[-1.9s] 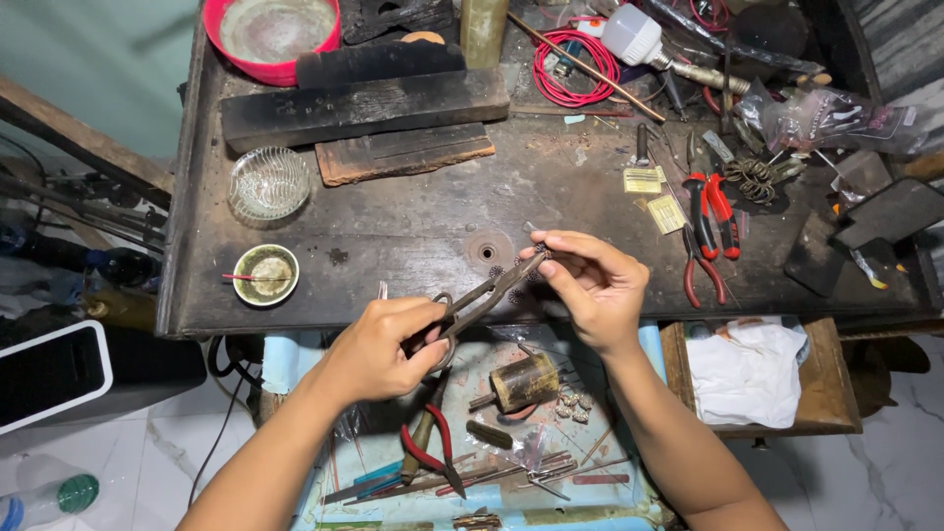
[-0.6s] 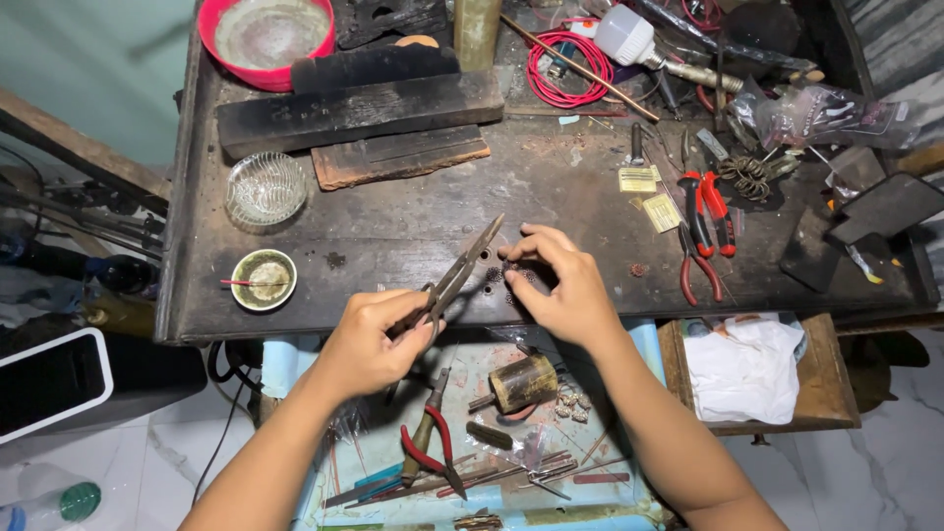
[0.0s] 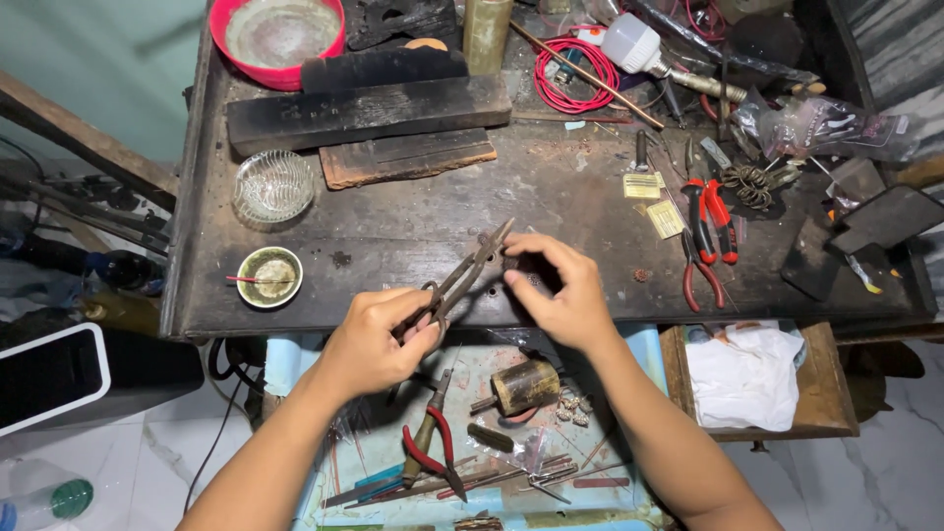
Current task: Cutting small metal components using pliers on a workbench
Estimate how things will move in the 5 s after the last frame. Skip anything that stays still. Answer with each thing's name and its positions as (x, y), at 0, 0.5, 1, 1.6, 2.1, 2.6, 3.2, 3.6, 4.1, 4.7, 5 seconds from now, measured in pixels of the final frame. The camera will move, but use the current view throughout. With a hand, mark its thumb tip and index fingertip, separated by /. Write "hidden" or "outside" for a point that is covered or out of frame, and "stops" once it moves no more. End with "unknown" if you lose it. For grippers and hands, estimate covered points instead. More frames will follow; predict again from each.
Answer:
long dark metal shears: (463, 277) (480, 296) stops
left hand: (443, 323)/(430, 329) (444, 339)/(440, 333) (443, 339)/(439, 333) (442, 343)/(445, 329) (441, 344)/(449, 325) (439, 346)/(448, 328) (438, 344)/(450, 328) stops
right hand: (508, 274)/(509, 253) (561, 253)/(552, 230) (559, 249)/(548, 228) (553, 258)/(559, 234) (549, 259)/(551, 235) (547, 261)/(549, 236) (547, 261)/(549, 238) (547, 262)/(551, 241) stops

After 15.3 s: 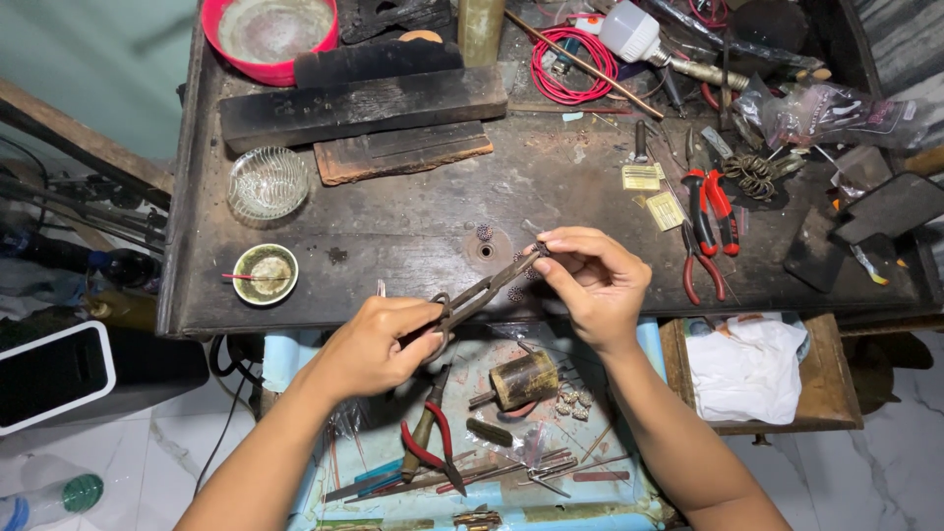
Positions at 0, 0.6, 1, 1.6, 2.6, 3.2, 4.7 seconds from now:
long dark metal shears: (476, 295) (459, 275) (455, 273) (482, 298) (478, 297) stops
left hand: (435, 336)/(450, 324) (437, 318)/(438, 304) (435, 320)/(438, 305) (440, 340)/(445, 329) stops
right hand: (537, 258)/(551, 246) (547, 262)/(571, 238) (541, 263)/(579, 236) (546, 261)/(558, 241) (542, 258)/(552, 242) stops

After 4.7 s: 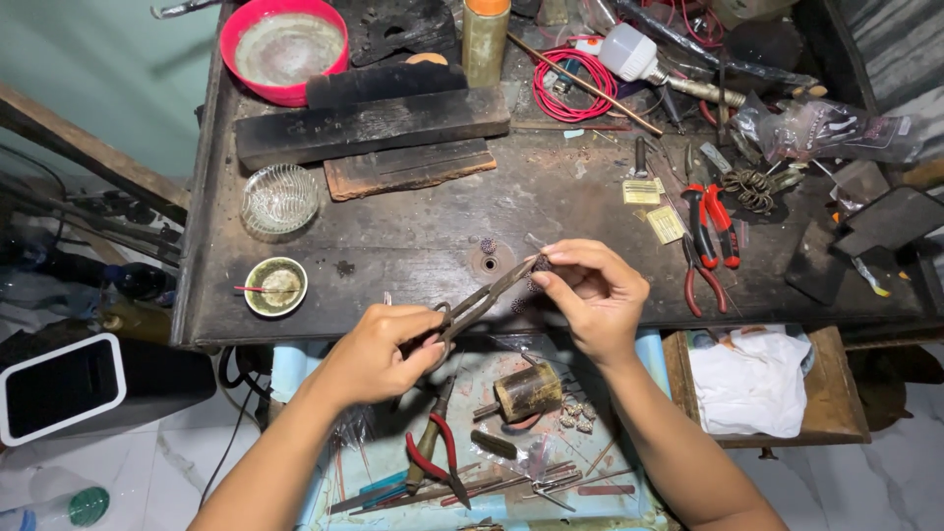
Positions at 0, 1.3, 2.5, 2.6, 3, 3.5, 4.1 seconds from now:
long dark metal shears: (476, 305) (477, 305) (479, 308) (478, 306) (475, 305) (457, 288) (450, 279)
left hand: (438, 348)/(451, 335) (442, 348)/(436, 344) (435, 348)/(448, 331) (440, 350)/(451, 336) (444, 349)/(442, 344) (435, 330)/(430, 330) (432, 324)/(424, 327)
right hand: (539, 271)/(552, 258) (548, 276)/(562, 260) (542, 272)/(552, 258) (542, 271)/(554, 257) (549, 268)/(562, 256) (538, 260)/(545, 244) (502, 264)/(493, 246)

